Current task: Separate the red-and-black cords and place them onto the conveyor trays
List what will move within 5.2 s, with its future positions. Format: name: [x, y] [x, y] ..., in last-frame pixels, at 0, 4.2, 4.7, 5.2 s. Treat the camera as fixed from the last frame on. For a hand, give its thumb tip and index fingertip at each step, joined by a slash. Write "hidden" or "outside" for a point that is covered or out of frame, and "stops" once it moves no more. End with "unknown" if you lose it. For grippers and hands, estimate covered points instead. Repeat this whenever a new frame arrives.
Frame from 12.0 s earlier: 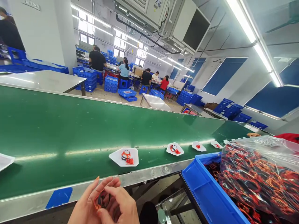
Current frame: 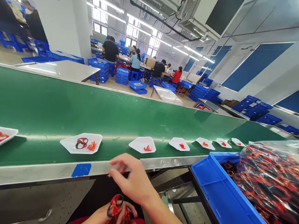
coiled red-and-black cord: hidden [154, 199] [152, 181] [145, 140]
right hand: [110, 175]/[108, 166] [160, 201]/[153, 202] [155, 183]/[153, 190] [151, 169]/[147, 165]

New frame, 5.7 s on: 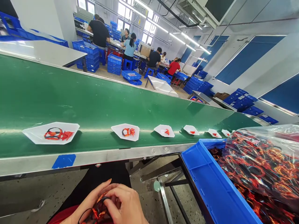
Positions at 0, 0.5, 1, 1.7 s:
bunch of red-and-black cords: [96, 213] [101, 209] [102, 208] [91, 214]
coiled red-and-black cord: hidden [122, 185] [124, 180] [142, 129]
left hand: [113, 183]/[117, 187] [114, 182]/[123, 182] [114, 183]/[118, 185] [110, 189]/[109, 179]
right hand: [107, 202]/[103, 201] [123, 199]/[119, 193] [128, 188]/[125, 185] [96, 223]/[96, 201]

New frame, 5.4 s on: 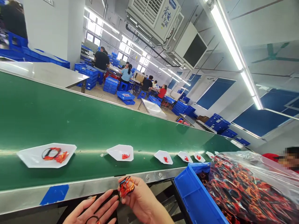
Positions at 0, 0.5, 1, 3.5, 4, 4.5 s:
coiled red-and-black cord: [126, 186] [129, 184] [104, 155] hidden hidden hidden
coiled red-and-black cord: hidden hidden outside [131, 157] stops
bunch of red-and-black cords: hidden hidden hidden outside outside [100, 193]
right hand: [121, 184]/[117, 182] [127, 183]/[123, 180] [110, 149]/[108, 147] outside outside [94, 205]/[100, 178]

